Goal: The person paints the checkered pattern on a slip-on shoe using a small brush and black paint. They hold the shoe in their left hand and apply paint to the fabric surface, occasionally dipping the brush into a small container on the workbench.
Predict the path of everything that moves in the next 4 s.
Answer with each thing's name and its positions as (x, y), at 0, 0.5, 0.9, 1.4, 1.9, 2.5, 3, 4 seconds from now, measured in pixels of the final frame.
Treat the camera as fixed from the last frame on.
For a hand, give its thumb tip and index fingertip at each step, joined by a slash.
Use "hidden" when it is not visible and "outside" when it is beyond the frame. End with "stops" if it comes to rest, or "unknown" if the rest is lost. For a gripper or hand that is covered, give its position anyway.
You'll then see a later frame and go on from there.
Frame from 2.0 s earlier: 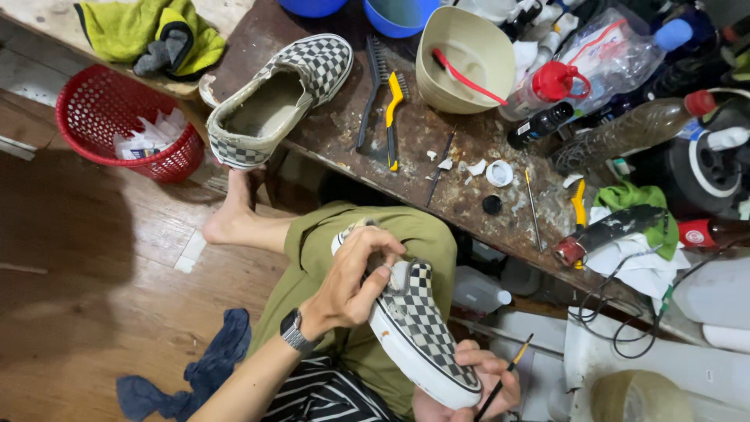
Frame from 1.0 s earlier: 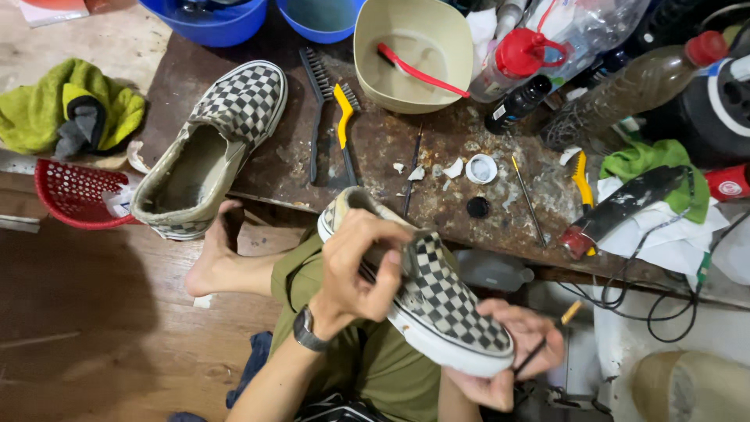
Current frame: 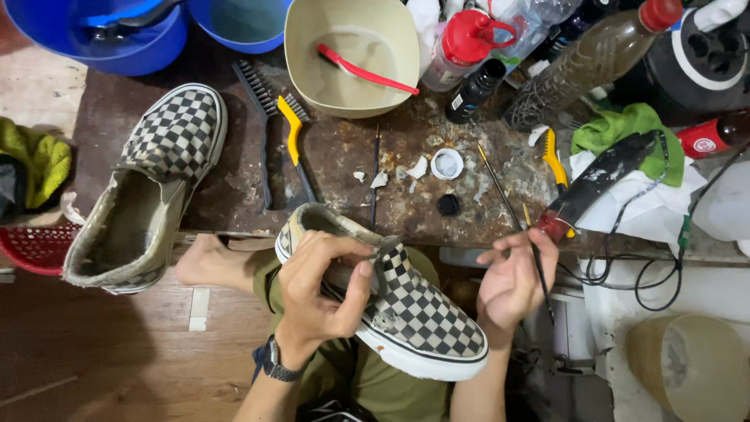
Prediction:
checkered slip-on shoe: (384, 295) (382, 286) (383, 271) (378, 269) (372, 272) (359, 279) stops
thin black paintbrush with gold ferrule: (538, 264) (536, 207) (522, 205) (516, 204) (542, 217) (474, 323) (453, 328) (445, 331)
left hand: (370, 263)/(375, 251) (371, 247)/(383, 250) (370, 237)/(384, 240) (365, 239)/(379, 242) (362, 237)/(376, 240) (375, 236)/(381, 221) (369, 246)/(376, 214) (374, 250)/(368, 205)
right hand: (529, 257)/(535, 230) (516, 200)/(514, 191) (488, 200)/(497, 190) (480, 199)/(489, 188) (525, 209)/(528, 199) (459, 311)/(465, 299) (447, 318)/(443, 300) (421, 309)/(423, 307)

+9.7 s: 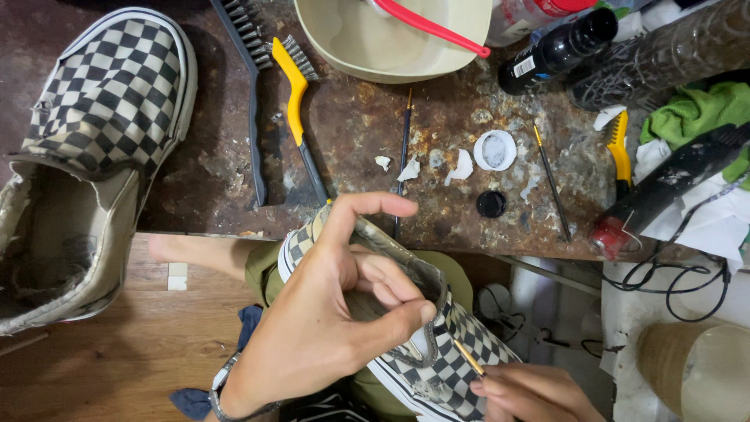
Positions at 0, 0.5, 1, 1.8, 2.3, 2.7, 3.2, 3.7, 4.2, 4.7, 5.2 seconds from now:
checkered slip-on shoe: (409, 326) (409, 327) (411, 326) (413, 316) (427, 335) (408, 288) (429, 313) (423, 326) stops
thin black paintbrush with gold ferrule: (490, 381) (491, 380) (505, 383) (555, 388) (653, 291) (639, 281) (645, 312) (608, 371) (598, 372) stops
left hand: (434, 310)/(418, 215) (435, 311)/(417, 216) (435, 309)/(417, 216) (437, 307)/(415, 215) (442, 301)/(417, 210) (438, 297)/(415, 205) (449, 287)/(419, 198) (446, 289)/(423, 202) stops
right hand: (486, 403)/(478, 382) (497, 403)/(481, 377) (504, 411)/(487, 379) (547, 390)/(518, 376) (601, 273)/(592, 267) (628, 270)/(615, 264) (609, 302)/(615, 291) (532, 338)/(556, 341) (524, 343)/(552, 347) (519, 345)/(546, 346) (521, 350)/(551, 351)

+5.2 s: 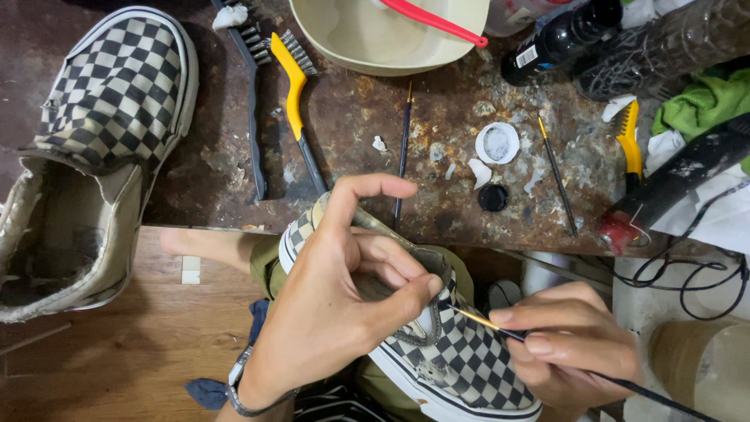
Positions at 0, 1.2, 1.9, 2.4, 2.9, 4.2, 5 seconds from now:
checkered slip-on shoe: (410, 315) (412, 324) (415, 324) (427, 326) (437, 331) (425, 334) (425, 329)
thin black paintbrush with gold ferrule: (586, 370) (612, 357) (617, 356) (733, 331) outside (605, 268) (649, 224)
left hand: (436, 283)/(415, 196) (437, 282)/(416, 194) (441, 279)/(420, 195) (438, 285)/(414, 198) (432, 287)/(409, 198) (438, 291)/(418, 211) (441, 286)/(419, 207)
right hand: (513, 345)/(542, 346) (522, 322)/(547, 328) (530, 321)/(566, 327) (723, 315)/(723, 298) outside (594, 258)/(591, 249) (588, 206)/(576, 205)

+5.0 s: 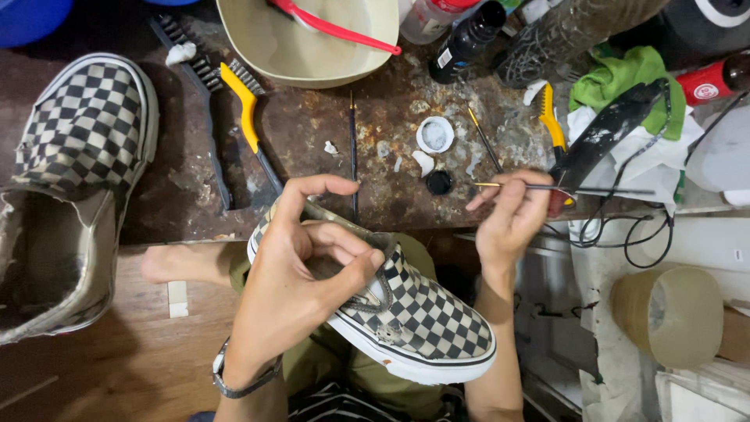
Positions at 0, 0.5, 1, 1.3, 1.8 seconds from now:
thin black paintbrush with gold ferrule: (562, 189) (527, 177) (530, 182) (581, 281) (457, 370)
right hand: (513, 180)/(505, 182) (481, 173)/(476, 179) (488, 176)/(483, 179) (542, 263)/(539, 250) (450, 349)/(441, 344)

